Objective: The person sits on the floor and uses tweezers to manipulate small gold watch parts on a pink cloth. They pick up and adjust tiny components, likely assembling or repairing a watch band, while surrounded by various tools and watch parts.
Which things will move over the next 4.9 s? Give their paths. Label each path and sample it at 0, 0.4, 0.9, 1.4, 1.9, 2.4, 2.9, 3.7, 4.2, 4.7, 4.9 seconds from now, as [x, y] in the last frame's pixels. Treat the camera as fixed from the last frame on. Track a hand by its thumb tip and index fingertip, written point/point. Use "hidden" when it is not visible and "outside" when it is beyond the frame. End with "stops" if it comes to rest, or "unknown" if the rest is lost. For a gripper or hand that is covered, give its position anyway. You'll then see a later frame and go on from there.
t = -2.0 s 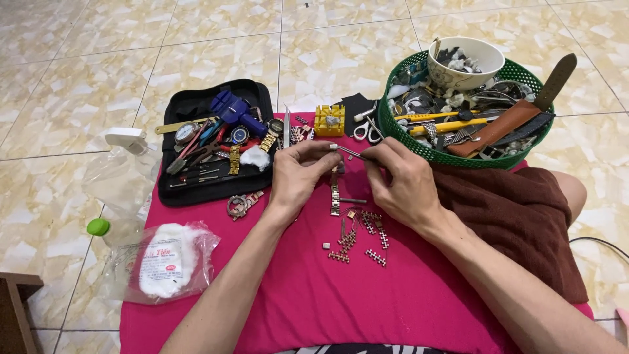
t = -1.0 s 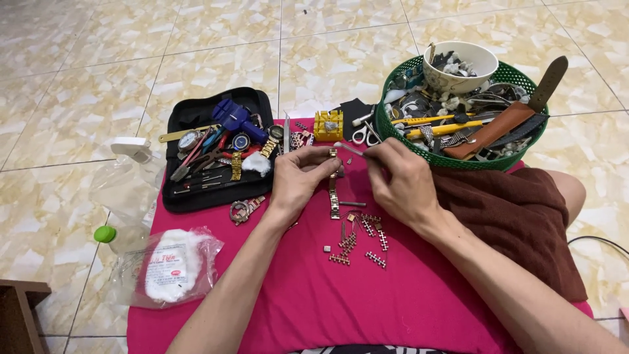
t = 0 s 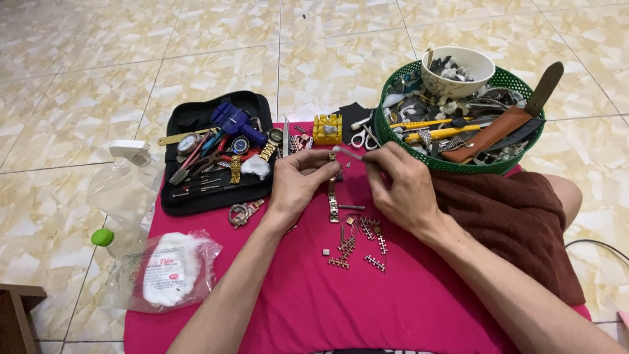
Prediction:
left hand: [343, 168]/[334, 154] [345, 169]/[335, 154] [343, 168]/[336, 153] [344, 167]/[337, 153] [344, 168]/[337, 154] [343, 167]/[337, 155] [339, 160]/[336, 147] [346, 167]/[336, 148] [338, 158]/[333, 147] [323, 147]/[325, 141] [326, 147]/[326, 141]

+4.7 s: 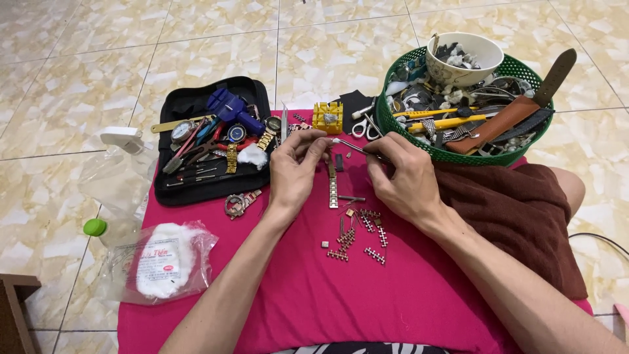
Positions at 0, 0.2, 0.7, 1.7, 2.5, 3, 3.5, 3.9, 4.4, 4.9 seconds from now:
left hand: [324, 139]/[326, 133] [327, 140]/[328, 134] [327, 137]/[333, 128] [345, 164]/[337, 133] [343, 159]/[337, 134] [343, 161]/[338, 135] [343, 162]/[338, 135] [343, 160]/[337, 133] stops

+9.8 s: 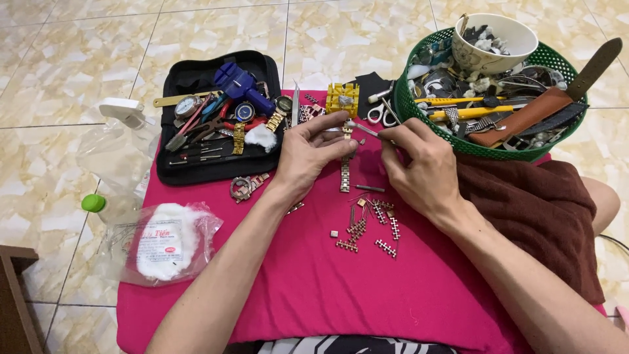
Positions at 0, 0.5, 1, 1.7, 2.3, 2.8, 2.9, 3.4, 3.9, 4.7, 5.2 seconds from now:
left hand: [359, 150]/[345, 117] [360, 152]/[346, 115] [357, 148]/[348, 115] [357, 137]/[348, 118] stops

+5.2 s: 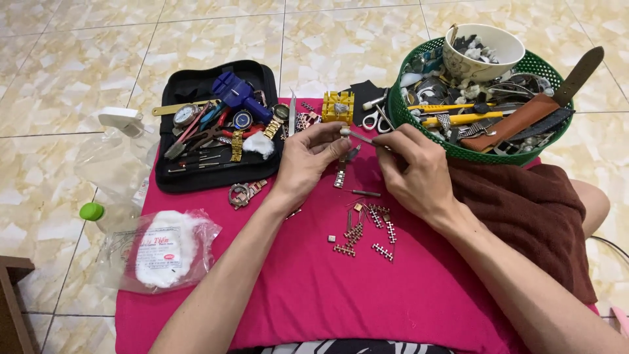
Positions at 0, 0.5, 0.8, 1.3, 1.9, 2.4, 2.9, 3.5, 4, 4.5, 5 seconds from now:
gold and silver metal watch band: [342, 165] [343, 164] [343, 164] [342, 163] [342, 163] [343, 159] [343, 158] [344, 158] [342, 154] [348, 155] [350, 141]
left hand: [354, 143]/[346, 124] [354, 144]/[346, 125] [355, 143]/[346, 125] [355, 141]/[347, 123] [354, 141]/[346, 123] [350, 137]/[344, 121] [354, 145]/[343, 119] [356, 149]/[346, 120] [349, 135]/[347, 125] [355, 143]/[349, 129] [360, 158]/[351, 138]

